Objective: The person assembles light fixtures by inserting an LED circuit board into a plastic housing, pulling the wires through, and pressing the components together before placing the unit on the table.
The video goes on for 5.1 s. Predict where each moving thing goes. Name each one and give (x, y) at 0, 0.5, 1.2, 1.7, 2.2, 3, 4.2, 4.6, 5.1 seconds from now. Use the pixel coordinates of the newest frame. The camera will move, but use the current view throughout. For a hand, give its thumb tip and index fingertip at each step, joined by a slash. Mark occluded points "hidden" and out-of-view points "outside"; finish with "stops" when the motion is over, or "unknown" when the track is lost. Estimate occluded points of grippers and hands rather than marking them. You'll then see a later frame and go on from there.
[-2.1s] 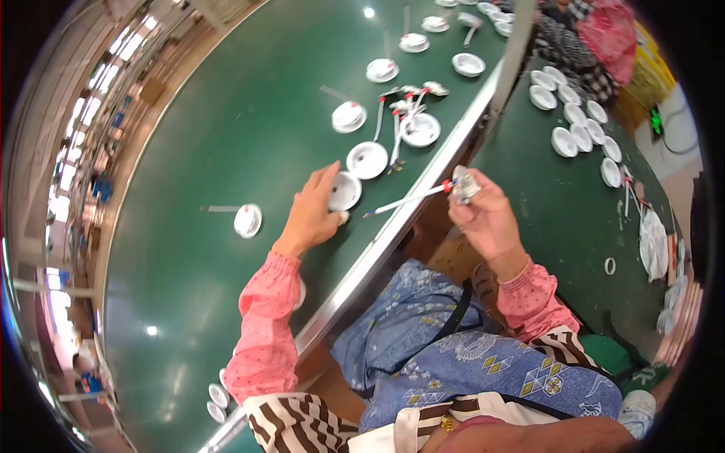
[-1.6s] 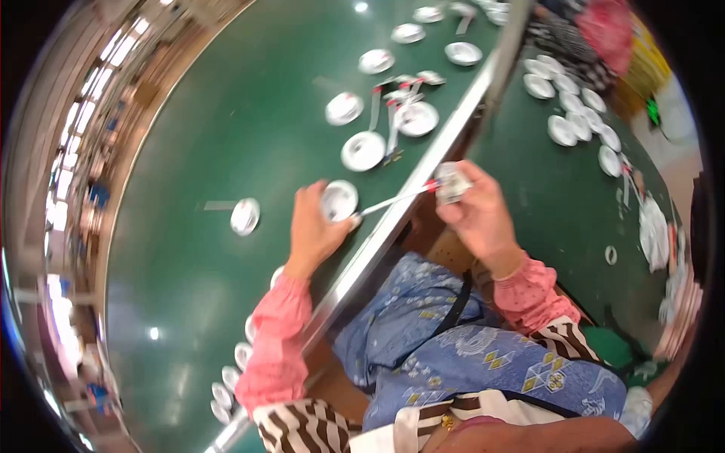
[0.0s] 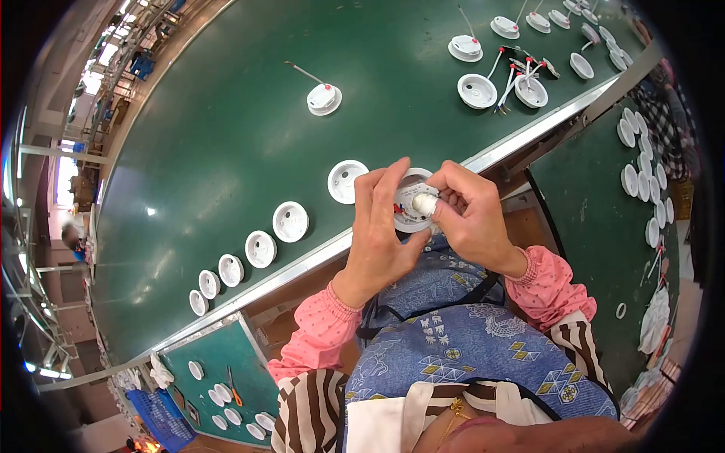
round white plastic light housing: (413, 200) (422, 199) (417, 225) (429, 226) (423, 231) (410, 226) (403, 241) (396, 239) (400, 249)
LED circuit board with white wire: (416, 203) (424, 204) (415, 226) (435, 235) (431, 228) (408, 227) (403, 243) (396, 240) (398, 249)
left hand: (423, 224)/(407, 161) (413, 236)/(382, 158) (400, 240)/(408, 232) (412, 248)/(425, 239) (397, 254)/(410, 249) (394, 260)/(411, 254) (400, 258)/(386, 223) (392, 243)/(387, 221) (392, 250)/(388, 226)
right hand: (433, 206)/(429, 197) (437, 208)/(438, 200) (442, 219)/(434, 212) (427, 250)/(410, 211) (421, 255)/(397, 219) (396, 228)/(396, 217) (430, 242)/(415, 231) (422, 235)/(411, 221) (412, 240)/(395, 221)

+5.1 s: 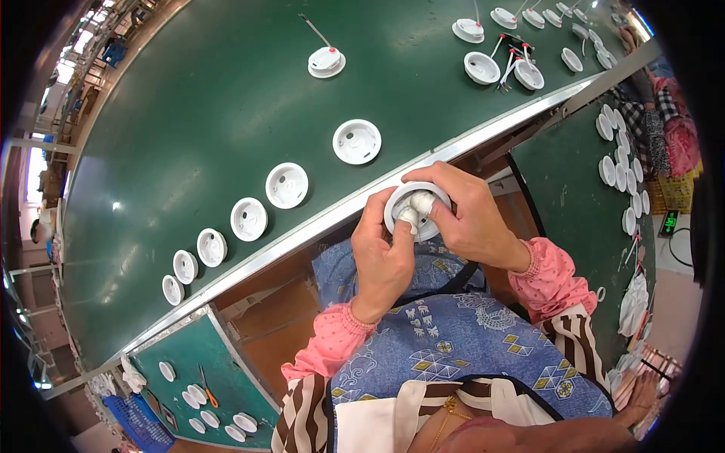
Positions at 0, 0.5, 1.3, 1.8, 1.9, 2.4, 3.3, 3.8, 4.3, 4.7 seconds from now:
round white plastic light housing: (417, 212) (418, 194) (428, 196) (413, 208) (411, 209) (416, 196) (424, 192) (422, 202) (420, 194) (407, 194)
LED circuit board with white wire: (416, 212) (414, 192) (425, 195) (411, 205) (409, 206) (412, 194) (421, 189) (418, 200) (417, 192) (407, 189)
left hand: (407, 214)/(402, 188) (403, 220)/(377, 174) (408, 207)/(404, 166) (396, 206)/(401, 171) (394, 207)/(399, 172) (403, 204)/(401, 164) (414, 199)/(414, 167) (408, 207)/(408, 174) (407, 197)/(408, 164) (397, 202)/(401, 164)
right hand: (432, 202)/(415, 179) (431, 184)/(421, 166) (438, 190)/(436, 177) (421, 197)/(417, 180) (418, 199)/(416, 181) (425, 187)/(422, 173) (434, 184)/(431, 171) (430, 190)/(425, 178) (431, 185)/(423, 167) (423, 191)/(411, 167)

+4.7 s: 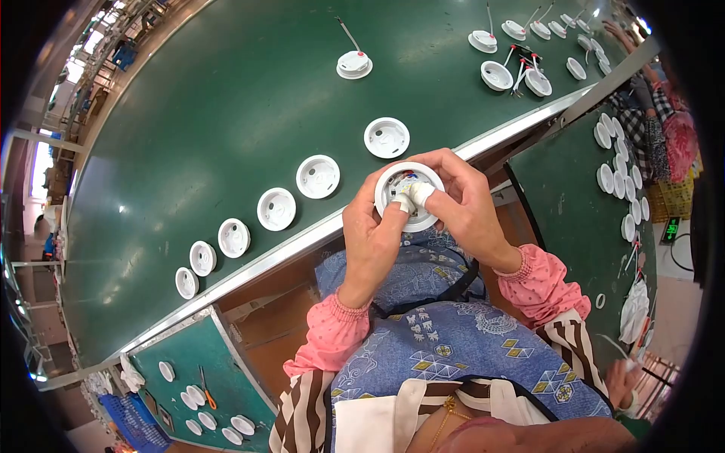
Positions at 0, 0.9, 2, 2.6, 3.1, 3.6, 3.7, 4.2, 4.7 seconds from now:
round white plastic light housing: (409, 197) (425, 216) (429, 186) (436, 183) (423, 186) (415, 185) (417, 185) (425, 173) (426, 178)
LED circuit board with white wire: (409, 193) (419, 214) (428, 185) (434, 181) (422, 182) (415, 183) (417, 184) (422, 169) (423, 176)
left hand: (400, 204)/(404, 171) (409, 219)/(410, 186) (393, 201)/(395, 163) (421, 203)/(406, 161) (412, 189)/(411, 164) (400, 174)/(405, 163) (402, 174)/(409, 162) (415, 174)/(412, 153) (416, 179)/(413, 156)
right hand: (424, 194)/(413, 173) (425, 201)/(422, 189) (449, 200)/(426, 154) (462, 210)/(439, 148) (439, 178)/(425, 159) (431, 182)/(427, 158) (436, 183)/(430, 159) (437, 159)/(426, 152) (435, 163)/(427, 157)

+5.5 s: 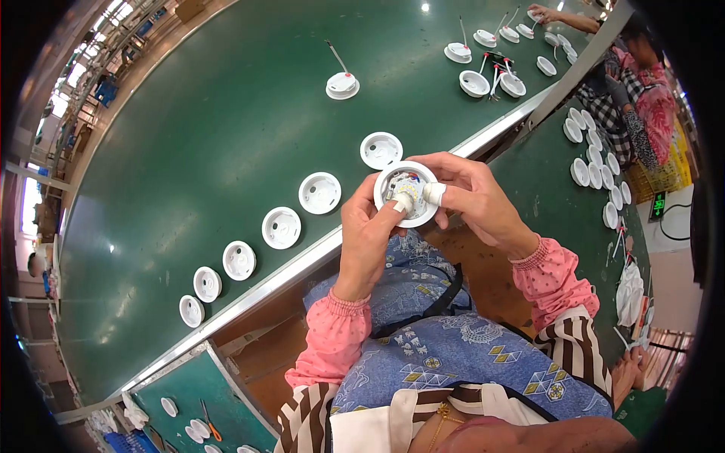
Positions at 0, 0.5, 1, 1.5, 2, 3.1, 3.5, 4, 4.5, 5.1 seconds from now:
round white plastic light housing: (407, 194) (413, 192) (425, 184) (422, 191) (406, 193) (398, 189) (333, 200) (302, 218) (309, 219) (330, 207)
LED circuit board with white wire: (406, 193) (412, 190) (423, 181) (423, 188) (408, 189) hidden hidden hidden hidden (331, 207)
left hand: (403, 197)/(404, 177) (409, 200)/(409, 174) (405, 183)/(416, 155) (417, 186)/(419, 167) (401, 187)/(406, 169) (386, 193)/(385, 172) (318, 217)/(303, 199) (285, 232)/(272, 219) (298, 221)/(294, 197) (321, 205)/(324, 184)
right hand: (434, 193)/(409, 167) (434, 193)/(414, 163) (445, 187)/(427, 154) (443, 181)/(429, 163) (429, 183)/(413, 167) (424, 196)/(401, 178) (389, 190)/(337, 185) (347, 209)/(298, 206) (351, 215)/(306, 206) (385, 193)/(344, 167)

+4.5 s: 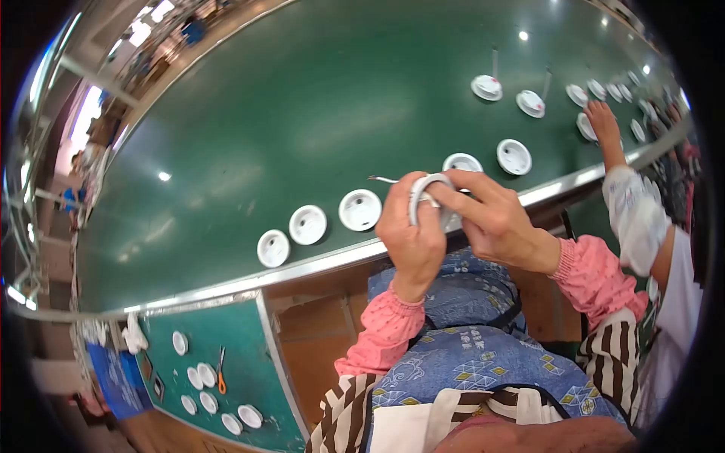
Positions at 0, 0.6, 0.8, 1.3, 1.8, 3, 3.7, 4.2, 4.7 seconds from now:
round white plastic light housing: (432, 200) (440, 198) (449, 201) (453, 200) (459, 202) (522, 191) (472, 111) (454, 113) (455, 111)
LED circuit board with white wire: hidden (445, 197) (454, 200) (455, 200) (460, 199) (527, 189) hidden hidden hidden
left hand: (420, 199)/(423, 176) (437, 192)/(443, 175) (447, 195)/(453, 179) (448, 193)/(452, 175) (453, 193)/(457, 174) (527, 204)/(530, 176) (473, 112)/(482, 91) (458, 126)/(467, 100) (648, 282)/(658, 241)
right hand: (465, 210)/(437, 187) (500, 200)/(478, 166) (496, 201)/(479, 170) (488, 203)/(469, 182) (484, 203)/(468, 183) (551, 188)/(539, 175) (568, 201)/(562, 186) (562, 206)/(558, 197) (563, 213)/(558, 206)

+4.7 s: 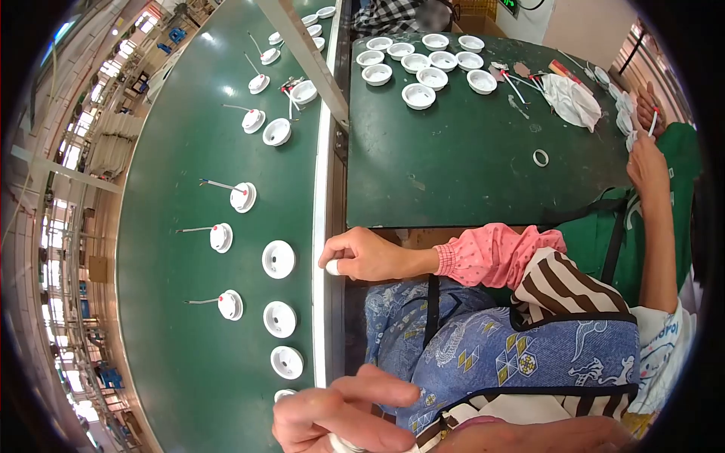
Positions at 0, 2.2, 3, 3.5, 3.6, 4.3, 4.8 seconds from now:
LED circuit board with white wire: hidden hidden (200, 371) (166, 360) (199, 394) (276, 415) (299, 409)

